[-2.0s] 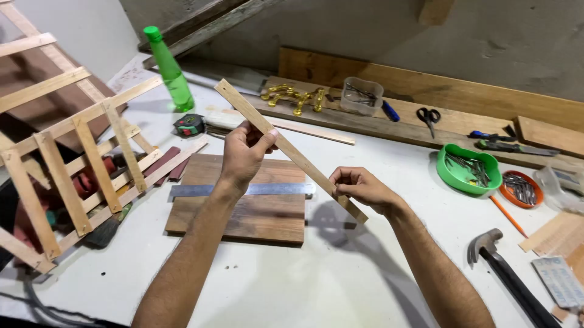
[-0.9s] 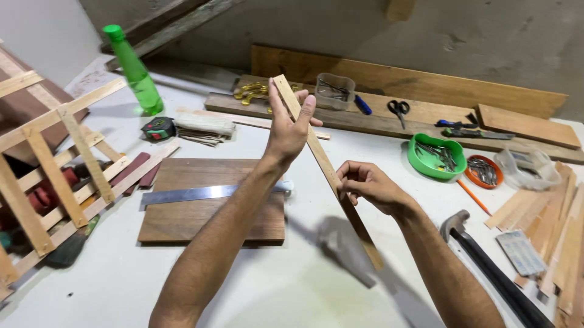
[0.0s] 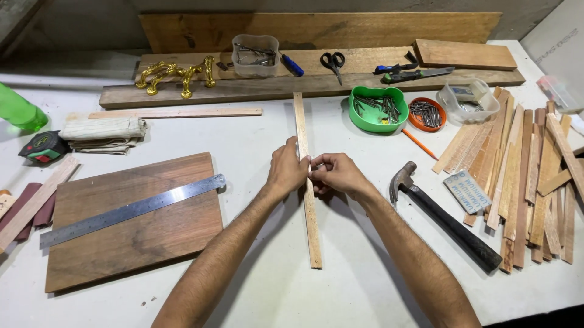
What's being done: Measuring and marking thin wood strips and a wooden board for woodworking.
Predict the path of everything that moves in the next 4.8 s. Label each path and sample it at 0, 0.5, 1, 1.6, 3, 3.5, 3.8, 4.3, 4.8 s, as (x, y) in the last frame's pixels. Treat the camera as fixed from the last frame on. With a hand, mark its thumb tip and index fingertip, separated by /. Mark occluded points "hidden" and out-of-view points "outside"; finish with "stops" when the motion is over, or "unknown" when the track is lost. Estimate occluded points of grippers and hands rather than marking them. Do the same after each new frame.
steel ruler: (136, 210) (136, 210) (136, 210) (136, 210) (123, 213) (194, 185) (311, 168) (388, 179) (388, 180)
left hand: (307, 158)/(294, 137) (304, 162)/(298, 148) (305, 160)/(300, 148) (307, 160)/(302, 148) (113, 233)/(103, 217) (177, 195)/(163, 189) (252, 179)/(237, 177) (307, 176)/(307, 169) (311, 193)/(310, 172)
right hand: (311, 173)/(310, 168) (312, 171)/(313, 151) (314, 174)/(314, 152) (317, 171)/(320, 150) (158, 218)/(159, 202) (221, 193)/(225, 190) (325, 173)/(327, 168) (368, 180)/(371, 176) (367, 179)/(373, 176)

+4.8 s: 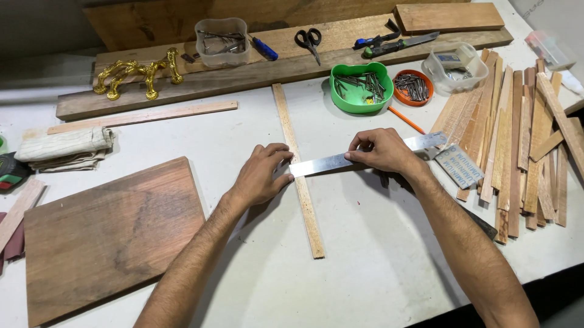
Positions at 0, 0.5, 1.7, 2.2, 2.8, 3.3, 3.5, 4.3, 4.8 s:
thin wood strip: (297, 170) (297, 170) (297, 170) (301, 170) (289, 174) (284, 174) stops
steel ruler: (370, 155) (369, 155) (367, 154) (382, 156) (379, 155) (359, 151) (352, 149) stops
left hand: (292, 179)/(289, 156) (293, 179)/(288, 159) (292, 178)/(287, 161) (301, 175)/(283, 175) (283, 175)/(277, 186) (283, 183)/(272, 167) (279, 179)/(270, 169) (278, 178)/(264, 167) (277, 182)/(263, 163)
right hand: (348, 157)/(353, 153) (347, 157)/(353, 155) (346, 157)/(351, 154) (362, 152)/(367, 150) (357, 153)/(364, 150) (335, 153)/(341, 149) (331, 152)/(337, 149) stops

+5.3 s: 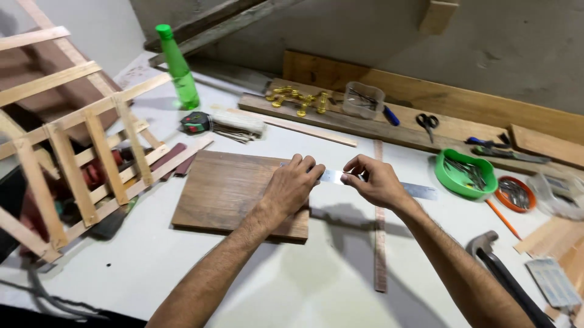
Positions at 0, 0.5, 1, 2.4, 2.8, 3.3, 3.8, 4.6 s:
steel ruler: (372, 183) (263, 176) (252, 181) (253, 190) stops
folded sandpaper piece: (554, 282) (554, 282) (554, 282) (548, 275) (552, 270) (508, 206) (429, 172) (392, 187)
left hand: (317, 182)/(319, 171) (221, 185)/(220, 169) (281, 166)/(277, 153) (515, 246)/(527, 246) (549, 248)/(548, 240) (493, 195)/(497, 189) (411, 170)/(412, 165) (380, 184)/(380, 181)
right hand: (342, 179)/(347, 173) (261, 187)/(260, 172) (310, 172)/(314, 165) (570, 295)/outside (577, 291)/(578, 293) (522, 223)/(531, 206) (429, 184)/(430, 167) (393, 191)/(387, 179)

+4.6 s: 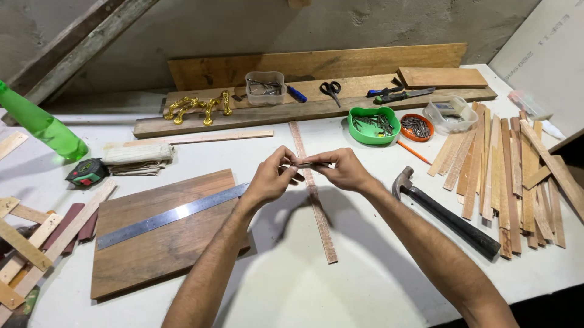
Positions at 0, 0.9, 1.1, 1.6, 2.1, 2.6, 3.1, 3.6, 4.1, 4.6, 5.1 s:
folded sandpaper piece: (310, 164) (303, 159) (299, 149) (312, 198) (299, 169) (297, 148) (309, 188) (297, 152) (299, 155) (310, 185) (297, 140)
left hand: (295, 166)/(295, 164) (293, 173)/(297, 169) (293, 156)/(294, 157) (301, 218)/(308, 204) (288, 197)/(295, 182) (287, 167)/(291, 158) (295, 214)/(302, 200) (286, 176)/(291, 167) (291, 174)/(293, 165) (298, 213)/(304, 201) (292, 165)/(293, 157)
right hand: (310, 168)/(301, 159) (318, 174)/(303, 163) (310, 159)/(298, 150) (328, 218)/(313, 206) (319, 192)/(302, 182) (312, 163)/(295, 155) (327, 210)/(312, 199) (313, 170)/(300, 163) (316, 171)/(303, 163) (329, 205)/(314, 197) (311, 158)/(299, 147)

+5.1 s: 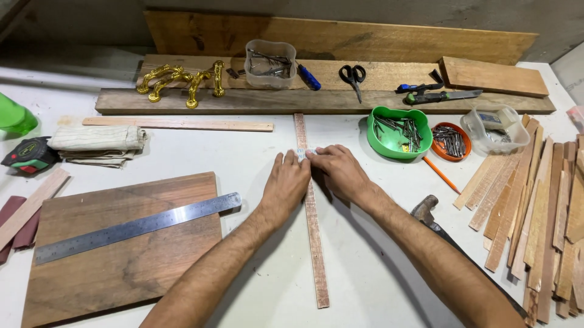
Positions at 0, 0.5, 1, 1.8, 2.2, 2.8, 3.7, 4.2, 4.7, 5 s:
folded sandpaper piece: (305, 156) (307, 144) (299, 165) (303, 184) (302, 187) (326, 181) (430, 216) (460, 197) (454, 198) (471, 201)
left hand: (296, 175)/(298, 166) (301, 150)/(298, 141) (281, 191)/(270, 180) (283, 196)/(269, 186) (280, 191)/(266, 192) (322, 195)/(314, 189) (461, 209)/(453, 199) (481, 192)/(487, 178) (475, 188)/(478, 171) (462, 177)/(469, 154)
right hand: (320, 172)/(307, 157) (314, 154)/(306, 147) (320, 181)/(312, 175) (294, 188)/(291, 182) (293, 191)/(293, 188) (332, 194)/(330, 185) (477, 215)/(474, 209) (515, 206)/(517, 195) (501, 204)/(508, 196) (508, 193)/(516, 184)

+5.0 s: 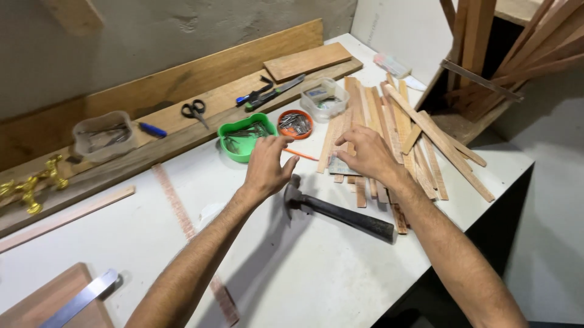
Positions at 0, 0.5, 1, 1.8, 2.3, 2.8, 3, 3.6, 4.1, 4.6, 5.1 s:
thin wood strip: (193, 243) (193, 243) (193, 257) (167, 246) (79, 285) (37, 270) (40, 248) (19, 247) (1, 270) stops
steel ruler: (50, 323) (50, 323) (50, 323) (50, 323) (50, 323) (50, 323) (50, 323) (50, 323) (50, 323) outside outside
left hand: (297, 159)/(291, 140) (211, 214)/(202, 202) (179, 261)/(177, 239) (151, 242)/(152, 233) outside outside outside outside/(0, 258) outside outside outside
right hand: (335, 154)/(338, 145) (241, 205)/(244, 190) (189, 252)/(200, 236) (181, 248)/(180, 247) (128, 270)/(125, 270) (55, 263)/(52, 254) (60, 250)/(53, 238) (45, 247)/(22, 236) (22, 301)/(24, 265) (50, 310)/(78, 262) (65, 311)/(82, 286)

